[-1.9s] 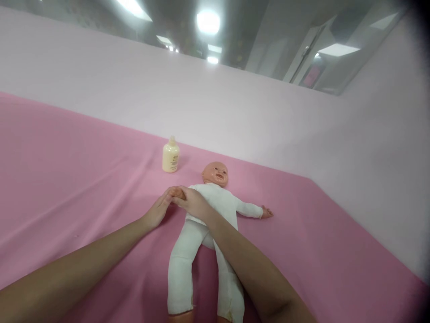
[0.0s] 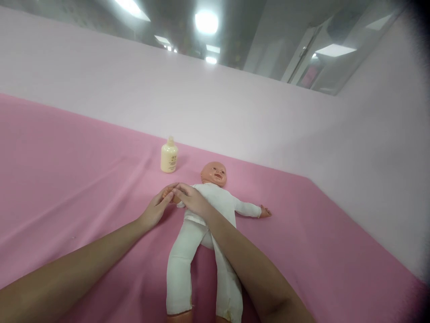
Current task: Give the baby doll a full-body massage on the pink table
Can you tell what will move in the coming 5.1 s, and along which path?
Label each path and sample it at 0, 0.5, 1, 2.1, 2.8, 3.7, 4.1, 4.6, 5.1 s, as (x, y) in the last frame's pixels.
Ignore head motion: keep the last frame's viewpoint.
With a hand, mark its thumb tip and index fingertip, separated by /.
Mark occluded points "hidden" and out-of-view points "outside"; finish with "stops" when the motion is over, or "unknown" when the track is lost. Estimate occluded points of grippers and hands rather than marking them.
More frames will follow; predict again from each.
baby doll in white outfit: (211, 214) (211, 214) (212, 213) (211, 215) (211, 222) (213, 220) (213, 218) stops
left hand: (173, 191)/(179, 184) (171, 191)/(178, 184) (176, 199)/(184, 189) (164, 188)/(168, 188) (172, 200)/(179, 194) outside/(231, 304) outside/(218, 310) outside outside
right hand: (173, 189)/(173, 194) (170, 202)/(169, 193) (170, 193)/(177, 206) (168, 205)/(165, 183) outside outside/(203, 306) outside/(199, 285) outside/(206, 263) outside/(196, 291)

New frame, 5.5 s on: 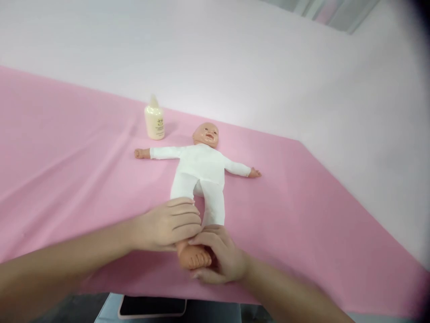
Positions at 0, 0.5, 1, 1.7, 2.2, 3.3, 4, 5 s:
left hand: (194, 246)/(199, 235) (184, 254)/(198, 248) (192, 269)/(198, 248) (197, 268)/(212, 253) (192, 273)/(208, 226) (191, 294)/(208, 263) (195, 270)/(214, 226) (189, 262)/(213, 252)
right hand: (190, 284)/(188, 240) (205, 249)/(205, 247) (185, 263)/(186, 260) (184, 263)/(188, 236) (189, 257)/(202, 263) (187, 268)/(184, 241) (213, 242)/(202, 237) (192, 259)/(200, 252)

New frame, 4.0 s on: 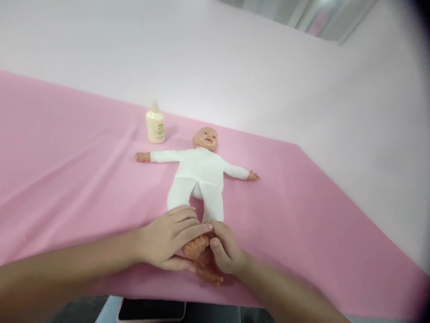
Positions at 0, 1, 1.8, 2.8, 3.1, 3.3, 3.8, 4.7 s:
left hand: (196, 271)/(214, 227) (190, 263)/(213, 252) (197, 267)/(197, 269) (193, 269)/(174, 272) (195, 269)/(189, 272) (195, 278)/(210, 283) (193, 283)/(196, 295) (195, 287)/(224, 267)
right hand: (213, 243)/(202, 238) (193, 260)/(200, 254) (188, 268)/(202, 247) (197, 246)/(207, 248) (201, 237)/(206, 246) (201, 236)/(207, 247) (204, 232)/(207, 245) (240, 224)/(222, 228)

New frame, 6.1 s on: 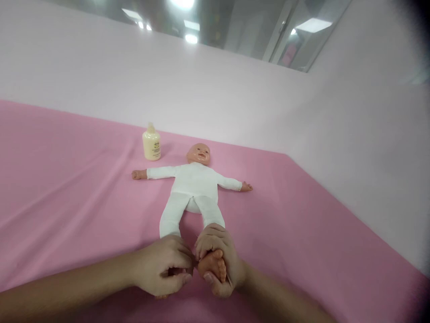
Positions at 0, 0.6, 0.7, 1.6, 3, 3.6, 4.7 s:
left hand: (188, 274)/(182, 285) (190, 284)/(199, 285) (190, 284)/(201, 285) (196, 250)/(191, 246) (195, 264)/(192, 246) (196, 291)/(204, 236) (193, 267)/(205, 232)
right hand: (203, 276)/(203, 259) (211, 272)/(202, 276) (213, 269)/(201, 273) (192, 249)/(199, 221) (200, 280)/(198, 253) (210, 268)/(200, 259) (212, 237)/(194, 259)

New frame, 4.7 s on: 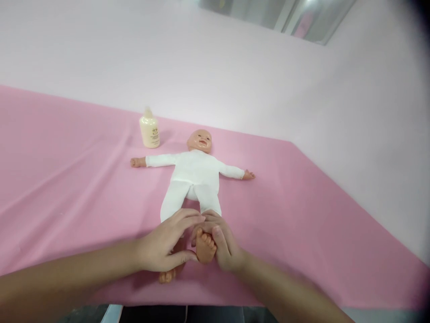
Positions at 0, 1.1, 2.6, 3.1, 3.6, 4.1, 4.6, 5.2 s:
left hand: (194, 254)/(206, 220) (197, 253)/(206, 234) (195, 262)/(207, 219) (184, 250)/(196, 215) (188, 252)/(197, 227) (190, 255)/(200, 223) (193, 262)/(201, 216) (190, 261)/(201, 215)
right hand: (214, 226)/(195, 246) (199, 244)/(187, 223) unknown

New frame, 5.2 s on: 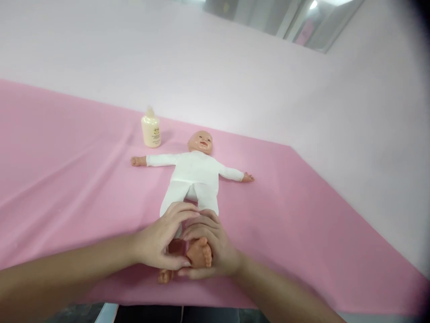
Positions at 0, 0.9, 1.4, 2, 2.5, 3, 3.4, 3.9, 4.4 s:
left hand: (187, 260)/(200, 215) (192, 265)/(200, 214) (193, 267)/(202, 209) (189, 243)/(195, 206) (191, 249)/(199, 211) (187, 257)/(204, 212) (182, 262)/(211, 220) (188, 267)/(211, 232) (187, 265)/(214, 234)
right hand: (182, 277)/(187, 242) (199, 255)/(190, 255) (200, 289)/(215, 230) (191, 243)/(197, 219) (191, 246)/(198, 233) (186, 251)/(194, 239) (179, 272)/(181, 236) (183, 270)/(180, 244) (183, 270)/(175, 244)

